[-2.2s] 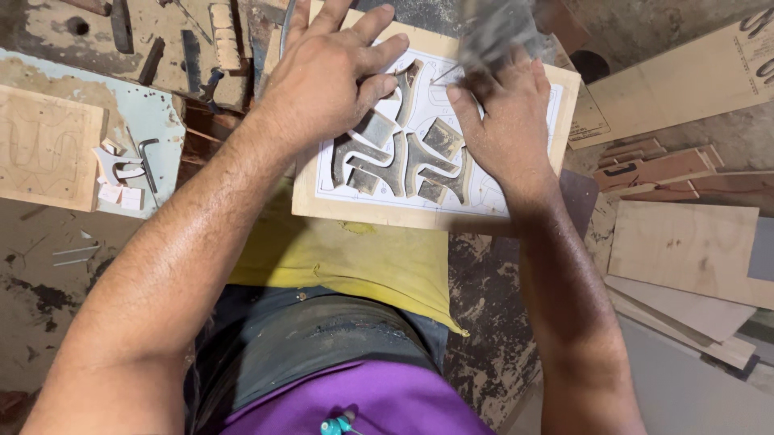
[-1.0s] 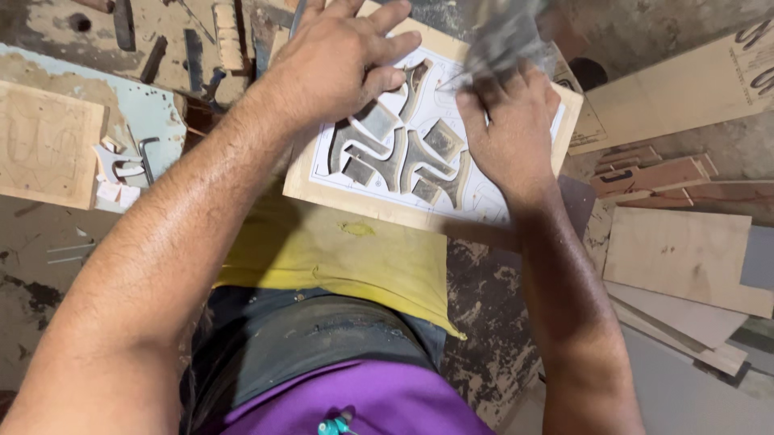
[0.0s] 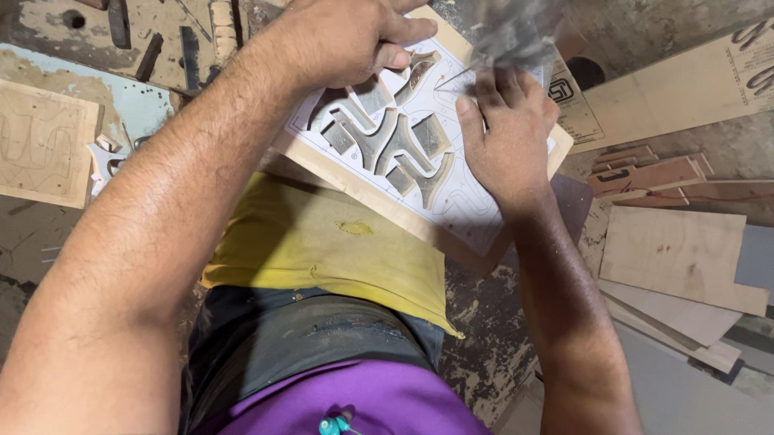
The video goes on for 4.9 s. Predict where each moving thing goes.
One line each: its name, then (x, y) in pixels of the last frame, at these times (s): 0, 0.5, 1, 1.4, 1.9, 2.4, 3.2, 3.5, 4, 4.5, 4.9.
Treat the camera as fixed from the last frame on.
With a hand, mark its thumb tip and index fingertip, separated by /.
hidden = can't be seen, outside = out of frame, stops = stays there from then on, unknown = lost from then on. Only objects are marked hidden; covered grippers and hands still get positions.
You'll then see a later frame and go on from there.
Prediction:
wooden board with white paper template and cut-outs: (417, 130) (407, 129) (400, 120) (392, 121) (388, 118) (390, 111) (399, 100) (399, 92) (402, 85) (404, 82) (404, 79)
left hand: (413, 62)/(433, 26) (385, 57)/(434, 26) (388, 122)/(376, 70) (381, 110)/(381, 76) (377, 98)/(386, 66) (378, 90)/(390, 62) (335, 74)/(309, 4) (341, 53)/outside (347, 38)/outside (351, 31)/outside (351, 27)/outside
right hand: (462, 104)/(479, 78) (464, 96)/(465, 69) (460, 90)/(456, 55) (459, 92)/(461, 63) (469, 110)/(467, 68) (468, 123)/(476, 74) (471, 122)/(481, 81) (470, 122)/(481, 86) (468, 125)/(490, 83) (468, 125)/(483, 93) (467, 125)/(484, 95)

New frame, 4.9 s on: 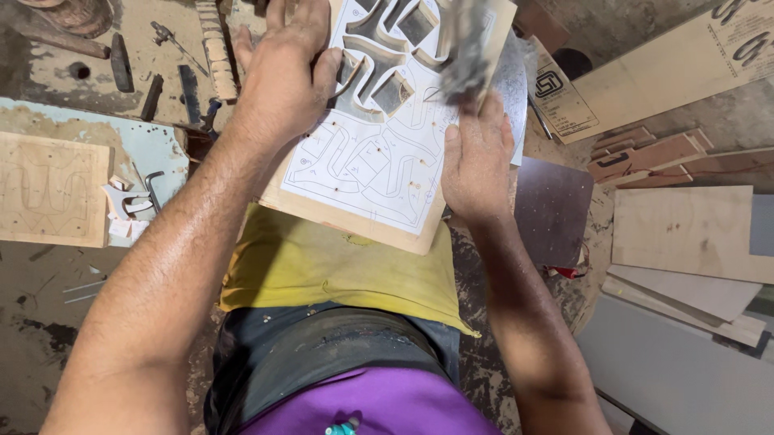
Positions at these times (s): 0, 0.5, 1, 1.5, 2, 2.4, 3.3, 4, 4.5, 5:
wooden board with white paper template and cut-outs: (387, 97) (389, 95) (392, 93) (394, 92) (394, 89) (395, 87) (389, 99) (385, 129) (384, 128) (383, 123)
left hand: (331, 58)/outside (334, 55)/outside (338, 51)/outside (339, 48)/(339, 5) (340, 42)/(342, 15) (340, 39)/(341, 19) (325, 77)/(305, 21) (337, 211)/(312, 154) (341, 213)/(313, 155) (342, 207)/(311, 150)
right hand: (453, 131)/(466, 101) (454, 129)/(467, 101) (455, 128)/(472, 98) (458, 125)/(477, 81) (458, 122)/(476, 83) (456, 118)/(477, 76) (462, 119)/(472, 89) (462, 106)/(454, 66) (459, 113)/(451, 92) (459, 107)/(452, 89)

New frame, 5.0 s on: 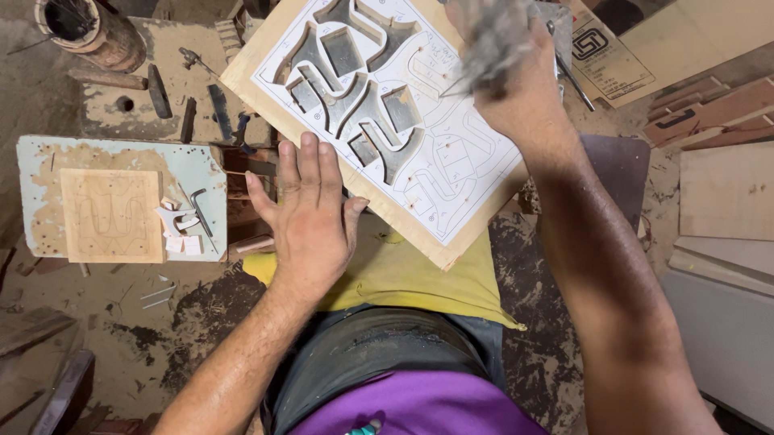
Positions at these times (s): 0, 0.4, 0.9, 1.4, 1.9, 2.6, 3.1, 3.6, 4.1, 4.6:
wooden board with white paper template and cut-outs: (394, 110) (399, 105) (395, 108) (411, 116) (454, 121) (456, 116) (454, 115) stops
left hand: (360, 199)/(324, 146) (365, 192)/(327, 138) (421, 64)/(438, 21) (404, 70)/(412, 29) (395, 176)/(375, 124) (384, 168)/(376, 123) (382, 162)/(376, 120) (383, 170)/(377, 125) (383, 168)/(377, 123) (380, 161)/(375, 118)
right hand: (477, 82)/(466, 65) (467, 78)/(471, 12) (481, 79)/(473, 40) (471, 135)/(482, 107) (505, 67)/(501, 40) (510, 52)/(503, 40) (517, 55)/(500, 29) (523, 51)/(505, 27) (509, 45)/(508, 12) (520, 43)/(503, 15)

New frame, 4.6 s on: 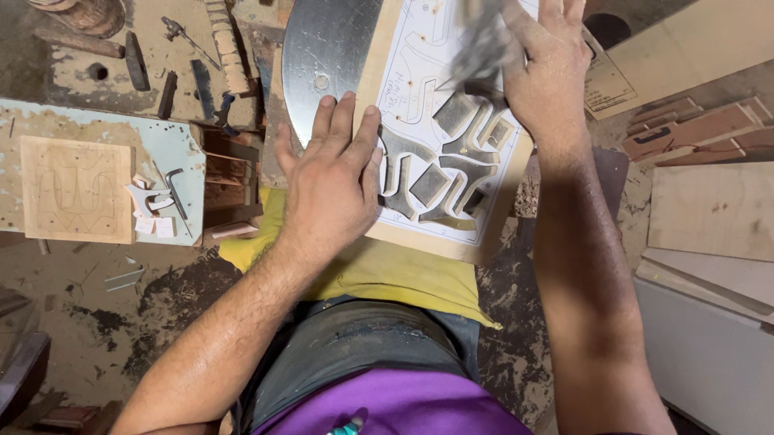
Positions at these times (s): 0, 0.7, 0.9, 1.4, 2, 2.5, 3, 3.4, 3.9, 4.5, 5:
left hand: (374, 156)/(371, 111) (372, 147)/(372, 107) (371, 144)/(372, 105) (371, 138)/(371, 102) (368, 135)/(371, 98) (369, 133)/(374, 97) (368, 124)/(376, 89) (366, 114)/(378, 86) (365, 118)/(372, 83) (371, 103)/(371, 65) (372, 97)/(380, 63)
right hand: (520, 45)/(506, 16) (505, 37)/(517, 6) (514, 36)/(515, 9) (516, 37)/outside (517, 33)/outside (518, 41)/(512, 7) (518, 40)/(530, 3) (530, 49)/(531, 7) (529, 70)/(549, 18) (528, 65)/(538, 28) (533, 78)/(546, 45)

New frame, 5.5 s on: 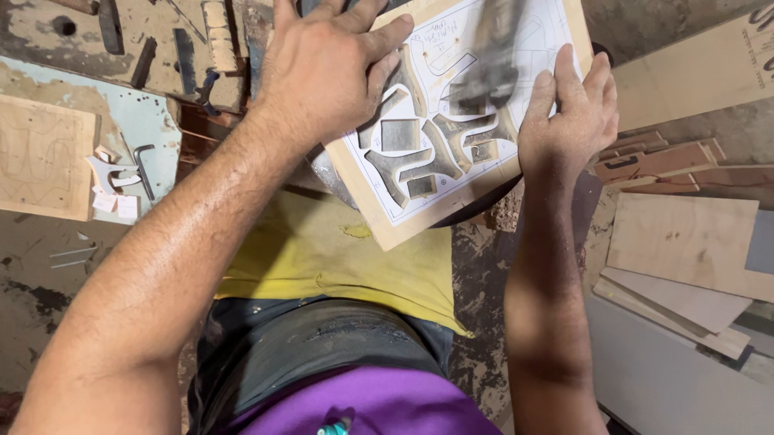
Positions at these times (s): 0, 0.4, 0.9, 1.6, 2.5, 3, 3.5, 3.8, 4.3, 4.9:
wooden board with white paper template and cut-outs: (460, 93) (464, 94) (465, 94) (465, 94) (479, 98) (476, 85) (449, 63) stops
left hand: (393, 57)/(404, 22) (398, 53)/(411, 22) (400, 52)/(416, 18) (401, 44)/(421, 18) (410, 44)/(429, 12) (379, 76)/(390, 28) (378, 128)/(377, 90) (425, 76)/(444, 32) (425, 65)/(447, 29) (422, 67)/(448, 28)
right hand: (545, 83)/(563, 53) (544, 87)/(566, 62) (548, 91)/(568, 58) (542, 99)/(564, 75) (424, 205)/(482, 168) (460, 184)/(497, 140) (506, 129)/(512, 86) (499, 131)/(510, 93) (494, 133)/(511, 97) (435, 202)/(514, 158)

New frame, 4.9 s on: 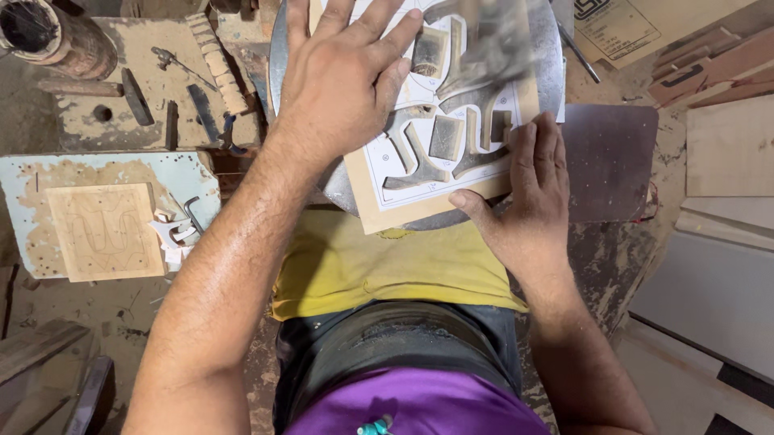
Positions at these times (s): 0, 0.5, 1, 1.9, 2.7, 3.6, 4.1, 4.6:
wooden board with white paper template and cut-outs: (424, 53) (422, 52) (410, 54) (382, 84) (375, 107) (376, 100) (374, 98) (378, 91)
left hand: (399, 66)/(415, 17) (402, 65)/(409, 14) (394, 79)/(395, 23) (387, 159)/(372, 92) (416, 231)/(387, 138) (421, 218)/(389, 132) (422, 216)/(390, 131) (418, 216)/(394, 127)
right hand: (451, 198)/(529, 128) (465, 189)/(537, 114) (482, 180)/(538, 86) (525, 94)/(521, 92) (495, 49)/(483, 9) (508, 38)/(481, 21) (516, 29)/(483, 11) (525, 42)/(497, 7)

